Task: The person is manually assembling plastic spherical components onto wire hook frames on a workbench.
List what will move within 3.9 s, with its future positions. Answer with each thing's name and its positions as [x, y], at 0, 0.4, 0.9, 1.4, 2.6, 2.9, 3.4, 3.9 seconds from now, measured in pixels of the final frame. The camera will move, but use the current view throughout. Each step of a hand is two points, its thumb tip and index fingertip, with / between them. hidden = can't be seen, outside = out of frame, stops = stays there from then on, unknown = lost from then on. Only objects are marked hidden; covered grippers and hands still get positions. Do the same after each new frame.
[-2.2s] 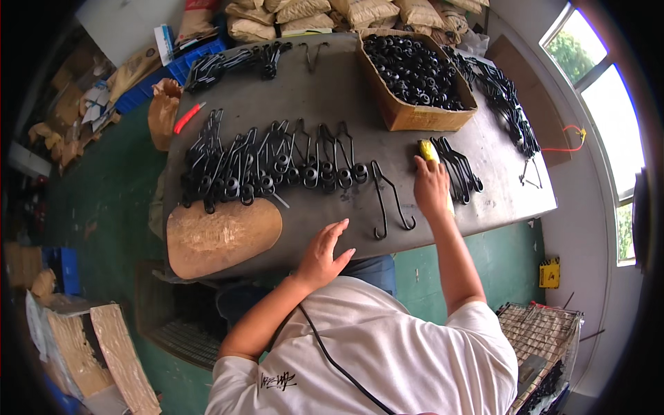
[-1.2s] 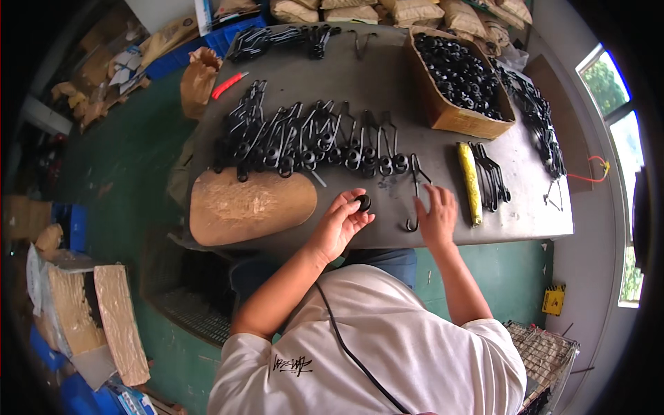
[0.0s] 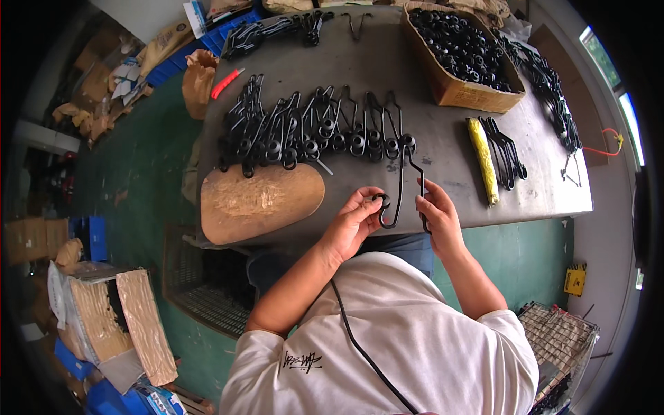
black wire double hook: [410, 187] [408, 190] [398, 190] [380, 180] [331, 180] [304, 165] [300, 172] [301, 173]
black plastic ball: [380, 200] [384, 207] [375, 209] [349, 212] hidden hidden hidden hidden
black plastic ball: hidden hidden hidden hidden [399, 185] [348, 191] [338, 197] [338, 196]
left hand: [376, 200]/[378, 193] [377, 206]/[384, 197] [373, 210]/[378, 189] [364, 207]/[356, 207] [353, 196]/[325, 186] [328, 177]/[301, 176] [322, 179]/[303, 180] [324, 179]/[308, 182]
right hand: [419, 197]/[419, 180] [415, 200]/[415, 182] [404, 206]/[409, 185] [400, 190]/[402, 173] [403, 185]/[397, 172] [342, 200]/[342, 180] [334, 205]/[337, 188] [336, 204]/[340, 184]

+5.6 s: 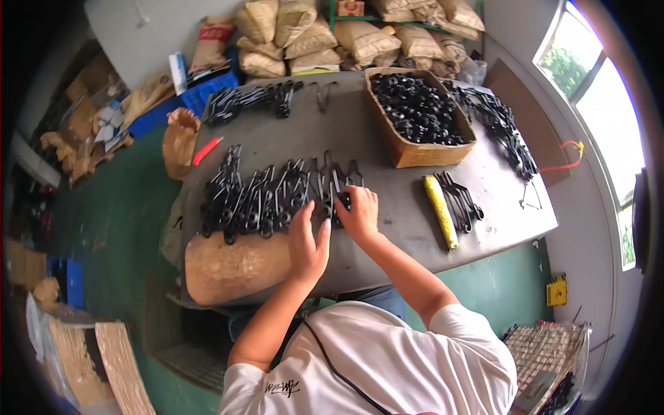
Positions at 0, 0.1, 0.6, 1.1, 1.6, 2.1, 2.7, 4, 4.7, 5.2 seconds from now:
black wire double hook: hidden hidden [461, 198] [418, 215] [407, 220] stops
handful of black plastic balls: hidden hidden hidden hidden hidden hidden [418, 126] [411, 192] stops
left hand: [326, 224]/[310, 204] [334, 238]/[319, 216] [341, 266]/[338, 245] [357, 270]/[360, 248] [357, 272]/[360, 255] [359, 272]/[362, 256] stops
right hand: [335, 203]/[346, 192] [338, 206]/[346, 192] [459, 203]/[467, 198] [417, 216]/[430, 210] [426, 129]/[442, 117] [413, 133]/[422, 121] [409, 131]/[419, 121] [427, 164]/[432, 160] [396, 135]/[387, 111] [395, 132]/[382, 108]

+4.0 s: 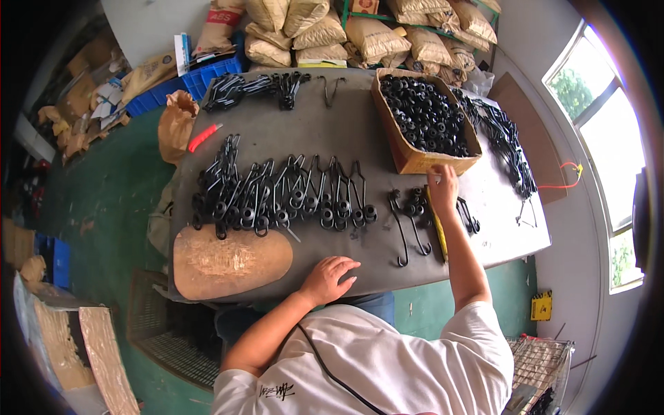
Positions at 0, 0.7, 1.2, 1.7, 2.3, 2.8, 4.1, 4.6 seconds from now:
handful of black plastic balls: hidden hidden hidden [396, 124] [426, 124] [405, 189] stops
right hand: [429, 172]/[434, 168] [400, 139]/[392, 114] [399, 135]/[387, 110] [398, 136]/[388, 117] [420, 129]/[421, 117] [405, 195]/[406, 182] [410, 142]/[415, 131] [416, 138]/[422, 126]

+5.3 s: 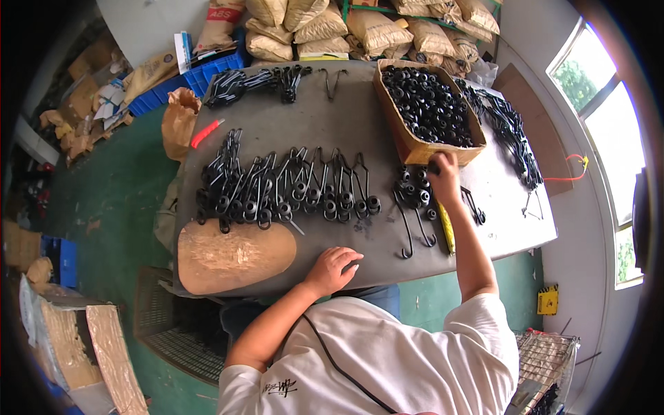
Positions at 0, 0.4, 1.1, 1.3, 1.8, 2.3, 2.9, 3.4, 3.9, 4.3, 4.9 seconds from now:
black wire double hook: [412, 221] [412, 221] [395, 230] [397, 231] [397, 231] [396, 233] [370, 247] [367, 254] [366, 249] [355, 251] [345, 251]
black plastic ball: [431, 214] [431, 214] [431, 214] [432, 215] [359, 255] [323, 250] [341, 265] [349, 273] [344, 269] [326, 272] hidden
handful of black plastic balls: [435, 166] [419, 175] [418, 178] [418, 178] hidden hidden hidden hidden hidden hidden hidden
left hand: [356, 267]/[361, 257] [356, 268]/[360, 257] [360, 272]/[366, 251] [366, 277]/[372, 253] [362, 265]/[362, 245] [316, 244]/[324, 243] [334, 259]/[335, 258] [344, 264]/[350, 267] [345, 270]/[341, 263] [339, 264]/[329, 267] [345, 273]/[335, 247]
right hand: [433, 173]/[433, 159] [420, 188]/[417, 173] [407, 239]/[414, 230] [432, 220]/[440, 209] [373, 254]/[363, 259] [402, 251]/[405, 236] [374, 261]/[373, 246] [372, 266]/[370, 253] [365, 270]/[370, 253] [361, 265]/[361, 261] [401, 192]/[406, 181]

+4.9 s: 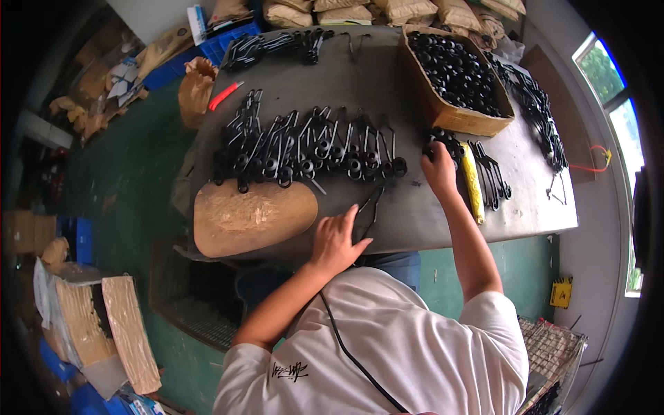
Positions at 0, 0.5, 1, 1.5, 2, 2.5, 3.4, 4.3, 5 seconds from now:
black wire double hook: [366, 213] [323, 193] [305, 195] [308, 196] [316, 197] [321, 198] [339, 144] hidden hidden
black wire double hook: hidden hidden hidden hidden hidden hidden hidden [485, 165] [414, 201]
black plastic ball: [428, 153] [392, 217] [343, 225] [342, 228] [340, 227] [344, 230] [337, 155] hidden hidden
left hand: [366, 238]/[356, 210] [346, 204]/[319, 188] [326, 201]/[306, 191] [319, 200]/[308, 195] [319, 200]/[315, 198] [333, 199]/[316, 196] [326, 193]/[303, 166] [359, 228]/[355, 200] [379, 243]/[384, 214]
right hand: [424, 157]/[429, 146] [390, 220]/[387, 208] [339, 232]/[342, 215] [336, 235]/[339, 218] [336, 231]/[339, 217] [339, 243]/[343, 214] [332, 156]/[341, 141] [476, 178]/[490, 166] [459, 159]/[461, 144]

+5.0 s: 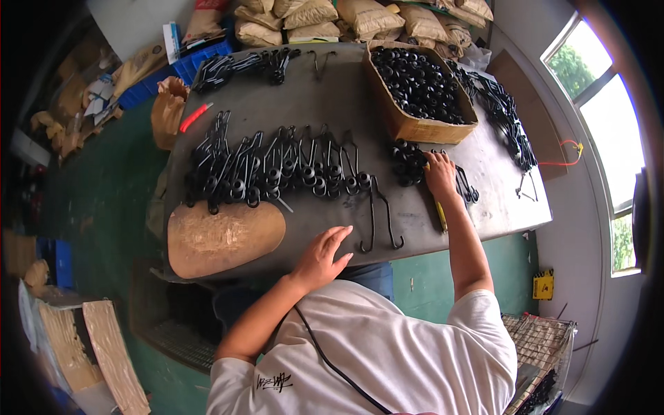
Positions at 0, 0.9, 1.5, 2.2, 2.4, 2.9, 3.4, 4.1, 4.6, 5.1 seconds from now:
black wire double hook: [380, 213] [383, 213] [364, 227] [360, 228] [353, 234] [334, 235] [333, 234] [283, 216] [284, 219] [283, 221]
black plastic ball: hidden [325, 229] [340, 244] [334, 249] [322, 249] hidden hidden hidden hidden hidden
black plastic ball: hidden hidden hidden hidden hidden [418, 172] [380, 228] [318, 242] [315, 240] [312, 238]
left hand: [348, 255]/[351, 227] [314, 227]/[319, 225] [335, 239]/[336, 236] [343, 246]/[337, 245] [336, 245]/[327, 246] [325, 246]/[315, 239] [341, 248]/[319, 225] [305, 225]/[287, 218] [296, 223]/[288, 222] [295, 223]/[287, 229]
right hand: [425, 168]/[426, 153] [388, 230]/[395, 209] [366, 238]/[367, 223] [357, 252]/[369, 232] [354, 248]/[360, 231] [417, 181]/[418, 165] [382, 228]/[379, 218] [312, 249]/[314, 233] [309, 246]/[314, 231] [305, 243]/[312, 231]

